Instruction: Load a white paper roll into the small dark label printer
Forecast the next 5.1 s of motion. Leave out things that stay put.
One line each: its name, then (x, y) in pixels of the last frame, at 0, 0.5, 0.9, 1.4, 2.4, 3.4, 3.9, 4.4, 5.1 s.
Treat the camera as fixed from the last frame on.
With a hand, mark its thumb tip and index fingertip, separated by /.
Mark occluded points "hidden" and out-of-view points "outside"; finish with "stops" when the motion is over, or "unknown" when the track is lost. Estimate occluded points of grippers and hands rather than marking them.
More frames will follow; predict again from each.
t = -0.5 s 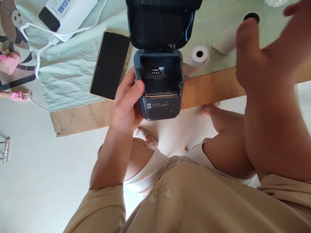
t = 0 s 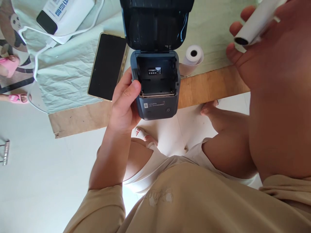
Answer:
small dark label printer: (156, 81) (154, 86) (152, 82) (155, 83) (157, 86) (155, 84) (156, 84) (155, 85) (160, 87)
thin white paper roll with wide black core: (258, 23) (210, 48) (145, 83) (155, 92) (159, 116) (156, 112) (156, 86) (158, 88) (284, 16)
left hand: (136, 74)/(152, 65) (135, 74)/(149, 69) (134, 75)/(148, 74) (154, 99)/(141, 61) (149, 98)/(146, 66) (129, 76)/(142, 69) (136, 78)/(149, 66) (138, 79)/(153, 69) (139, 75)/(158, 75)

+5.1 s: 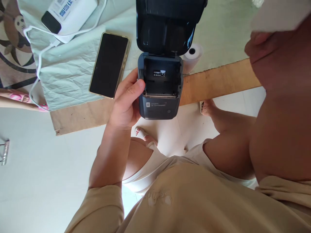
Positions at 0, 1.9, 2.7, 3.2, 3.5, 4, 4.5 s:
white paper roll with narrow core: (191, 57) (174, 65) (156, 86) (161, 89) (162, 103) (160, 111) (160, 110)
thin white paper roll with wide black core: (277, 14) hidden (229, 42) stops
left hand: (139, 70)/(158, 71) (138, 78)/(155, 72) (141, 82)/(149, 76) (159, 105)/(149, 60) (156, 106)/(151, 69) (147, 89)/(150, 66) (150, 88)/(152, 65)
right hand: outside/(227, 10) (171, 83)/(177, 43) (158, 98)/(159, 102) unknown

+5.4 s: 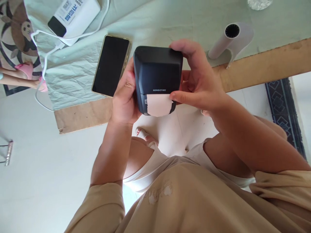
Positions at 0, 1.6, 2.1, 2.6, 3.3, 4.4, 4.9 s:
white paper roll with narrow core: (159, 104) (221, 41) (204, 47) (191, 55) stops
thin white paper roll with wide black core: (225, 41) (225, 41) (225, 41) (225, 41) (232, 25) (253, 18) outside
left hand: (128, 64)/(146, 57) (142, 78)/(137, 55) (144, 75)/(142, 54) (139, 73)/(141, 53) (141, 69)/(145, 53) (143, 71)/(144, 53) (141, 71)/(144, 53)
right hand: (170, 96)/(169, 49) (221, 48)/(209, 32) (188, 68)/(194, 46) (189, 70)/(191, 36) (221, 36)/(233, 14) (246, 17)/(253, 10) unknown

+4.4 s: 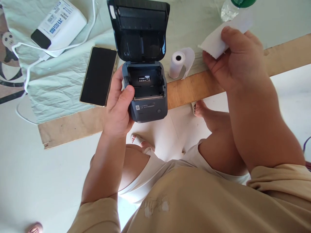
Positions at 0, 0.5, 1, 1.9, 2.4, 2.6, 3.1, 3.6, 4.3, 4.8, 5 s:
small dark label printer: (146, 87) (146, 89) (141, 91) (145, 88) (143, 89) (143, 90) (144, 90) (138, 87) (145, 92) (136, 84) (135, 84)
thin white paper roll with wide black core: (226, 34) (221, 18) (140, 79) (144, 95) (147, 111) (144, 116) (144, 116) (139, 112) (147, 93) (215, 43) (244, 22)
left hand: (130, 83)/(131, 66) (128, 83)/(131, 65) (127, 87)/(129, 68) (143, 105)/(127, 67) (143, 107)/(125, 67) (133, 100)/(132, 77) (128, 98)/(131, 66) (113, 79)/(124, 72) (123, 84)/(137, 66) (106, 77)/(132, 72) (102, 75)/(132, 71)
right hand: (220, 32)/(225, 27) (222, 22)/outside (156, 86)/(123, 49) (166, 63)/(145, 33) unknown

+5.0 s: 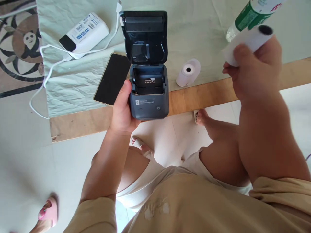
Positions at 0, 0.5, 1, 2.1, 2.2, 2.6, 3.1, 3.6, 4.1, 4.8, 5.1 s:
small dark label printer: (149, 87) (152, 87) (151, 88) (152, 89) (152, 90) (153, 90) (151, 89) (154, 88) (154, 91) stops
white paper roll with narrow core: (187, 73) (187, 73) (193, 70) (160, 77) (160, 79) (157, 84) (152, 91) (155, 99) (156, 113) (154, 112) (154, 99)
thin white paper roll with wide black core: (249, 44) (217, 60) stops
left hand: (122, 77)/(148, 76) (129, 76)/(150, 77) (129, 79)/(147, 76) (138, 81)/(147, 69) (138, 81)/(146, 69) (137, 80)/(149, 73) (147, 91)/(146, 79) (155, 110)/(140, 70) (149, 93)/(147, 80) (128, 79)/(145, 85) (131, 79)/(149, 79)
right hand: (238, 49)/(237, 38) (200, 76)/(199, 44) (183, 82)/(191, 52) (163, 84)/(162, 83) (165, 82)/(162, 82) (166, 86)/(159, 88) (157, 107)/(158, 109) (166, 87)/(161, 78) (162, 101)/(159, 66) (164, 106)/(160, 68) (167, 89)/(171, 62)

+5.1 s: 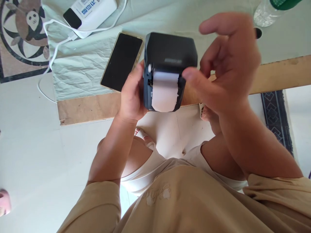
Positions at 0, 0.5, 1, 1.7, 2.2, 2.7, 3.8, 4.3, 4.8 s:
small dark label printer: (165, 76) (171, 81) (162, 72) (164, 73) (164, 73) (166, 75) stops
white paper roll with narrow core: (165, 84) (175, 80) (187, 71) (205, 58) stops
thin white paper roll with wide black core: (258, 34) (258, 34) (258, 34) (258, 34) (267, 28) (187, 59) (173, 95) (169, 100) (172, 97)
left hand: (142, 57)/(162, 60) (162, 68)/(175, 61) (137, 59)/(160, 61) (144, 61)/(158, 62) (143, 62)/(158, 62) (152, 64)/(165, 58) (168, 89)/(161, 63) (163, 80)/(160, 63) (152, 65)/(163, 64)
right hand: (184, 71)/(192, 38) (176, 87)/(174, 73) unknown

